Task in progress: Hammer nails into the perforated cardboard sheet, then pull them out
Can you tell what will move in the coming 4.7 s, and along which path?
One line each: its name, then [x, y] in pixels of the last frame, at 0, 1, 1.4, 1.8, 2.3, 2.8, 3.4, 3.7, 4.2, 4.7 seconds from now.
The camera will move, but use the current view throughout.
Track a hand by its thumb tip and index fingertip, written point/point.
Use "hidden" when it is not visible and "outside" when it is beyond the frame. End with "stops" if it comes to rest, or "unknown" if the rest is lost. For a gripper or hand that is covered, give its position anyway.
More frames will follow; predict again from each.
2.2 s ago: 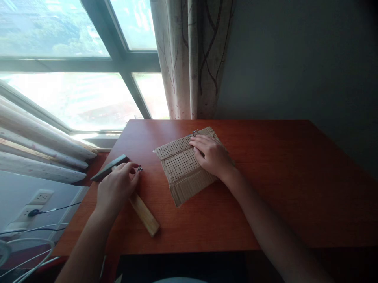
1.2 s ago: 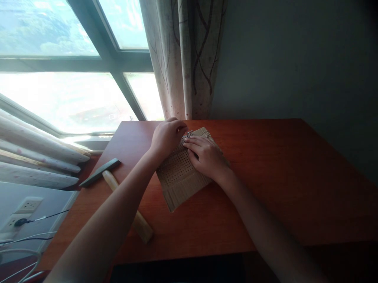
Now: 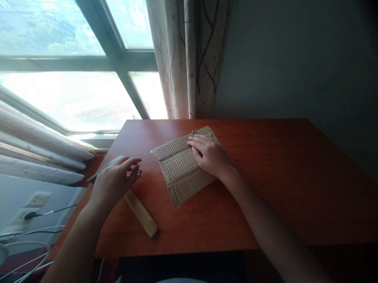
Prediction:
metal nail: hidden [193, 133] [192, 131] [161, 124] [136, 174] hidden hidden hidden hidden hidden
metal nail: hidden hidden hidden hidden hidden hidden [194, 133] [193, 132] [168, 114] [132, 180]
left hand: [138, 167]/[141, 163] [181, 136]/[182, 134] [190, 126]/[191, 128] [158, 124]/[156, 123] [135, 173]/[138, 172] [143, 158]/[146, 154] [186, 136]/[189, 131] [193, 132]/[194, 132] [164, 112]/[163, 112] [133, 174]/[136, 172]

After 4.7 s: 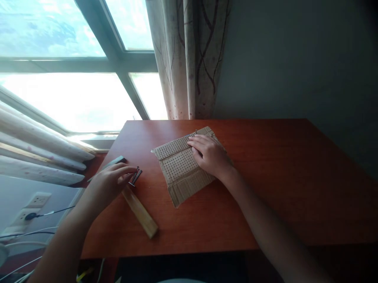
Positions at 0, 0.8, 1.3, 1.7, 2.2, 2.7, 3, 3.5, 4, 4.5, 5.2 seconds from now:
metal nail: [196, 132] [196, 132] [195, 132] [195, 128] [175, 106] [137, 173] hidden hidden hidden hidden hidden
left hand: [133, 174]/[136, 173] [167, 146]/[170, 144] [193, 131]/[195, 132] [194, 130]/[196, 129] [170, 102]/[173, 102] [136, 172]/[137, 172] [136, 174]/[140, 171] [156, 169]/[157, 166] [159, 155]/[158, 154] [159, 142]/[155, 136] [167, 151]/[171, 148]
right hand: [194, 149]/[186, 145] [194, 149]/[186, 145] [193, 148]/[186, 145] [194, 149]/[186, 145] [194, 149]/[186, 145] [194, 149]/[186, 145] [194, 149]/[186, 145] [194, 149]/[187, 145] [218, 133]/[212, 129] [219, 139]/[215, 139] [214, 142]/[213, 142]

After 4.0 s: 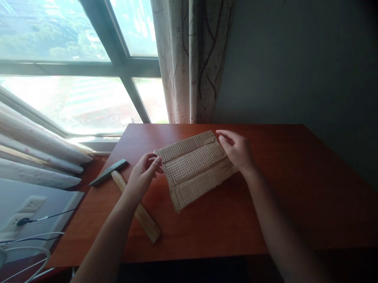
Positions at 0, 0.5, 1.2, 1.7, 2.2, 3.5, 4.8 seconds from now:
left hand: [163, 159]/[161, 157] [163, 146]/[159, 139] [171, 154]/[174, 151] [170, 155]/[172, 152] stops
right hand: [221, 138]/[215, 134] [222, 143]/[217, 144] [216, 146]/[215, 146] [215, 150]/[216, 152] [215, 151]/[217, 154] [210, 157]/[202, 148] [211, 156]/[207, 146]

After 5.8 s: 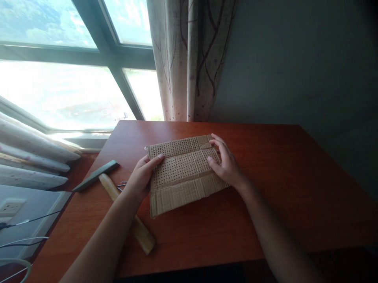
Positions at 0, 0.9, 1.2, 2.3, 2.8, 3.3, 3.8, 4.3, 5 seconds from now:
perforated cardboard sheet: [186, 172] [185, 172] [172, 166] [135, 135] stops
left hand: [166, 158]/[166, 155] [165, 159]/[166, 154] [141, 150]/[143, 147] [149, 157]/[153, 153] [211, 199]/[212, 197] [214, 202]/[218, 192] [211, 202]/[213, 196] stops
right hand: [210, 158]/[209, 144] [204, 170]/[206, 145] [185, 175]/[187, 150] [170, 152]/[170, 142] [193, 178]/[184, 183] [190, 198]/[183, 197] [191, 199]/[182, 199] [190, 199]/[182, 197] [190, 199]/[182, 194]

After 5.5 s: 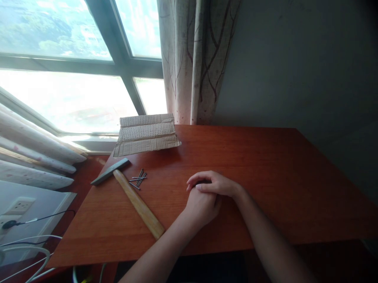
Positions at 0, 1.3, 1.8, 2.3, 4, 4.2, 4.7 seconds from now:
left hand: [214, 196]/[216, 190] [214, 196]/[216, 191] [214, 196]/[216, 190] [214, 196]/[216, 191] [216, 195]/[218, 186] [220, 194]/[219, 195] [220, 195]/[217, 198]
right hand: [196, 190]/[189, 186] [196, 190]/[189, 186] [196, 190]/[188, 186] [196, 190]/[188, 186] [194, 188]/[186, 185] [161, 208]/[166, 202] [142, 224]/[143, 209]

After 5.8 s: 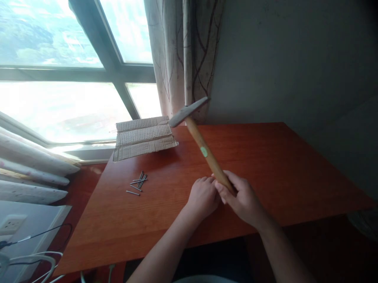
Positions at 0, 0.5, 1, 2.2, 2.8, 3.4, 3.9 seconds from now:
wooden-handled hammer: [205, 149] [240, 151] [238, 151] [239, 156] [240, 161] [241, 164] [241, 164]
left hand: [219, 189]/[217, 192] [218, 189]/[215, 192] [218, 190]/[216, 192] [218, 189]/[216, 192] [186, 197]/[189, 198] [128, 196]/[130, 188] [137, 188]/[142, 180]
right hand: [217, 185]/[212, 177] [243, 169]/[243, 175] [240, 165]/[241, 171] [241, 172]/[243, 176] [246, 172]/[243, 165] [208, 177]/[202, 177] [207, 178]/[202, 178]

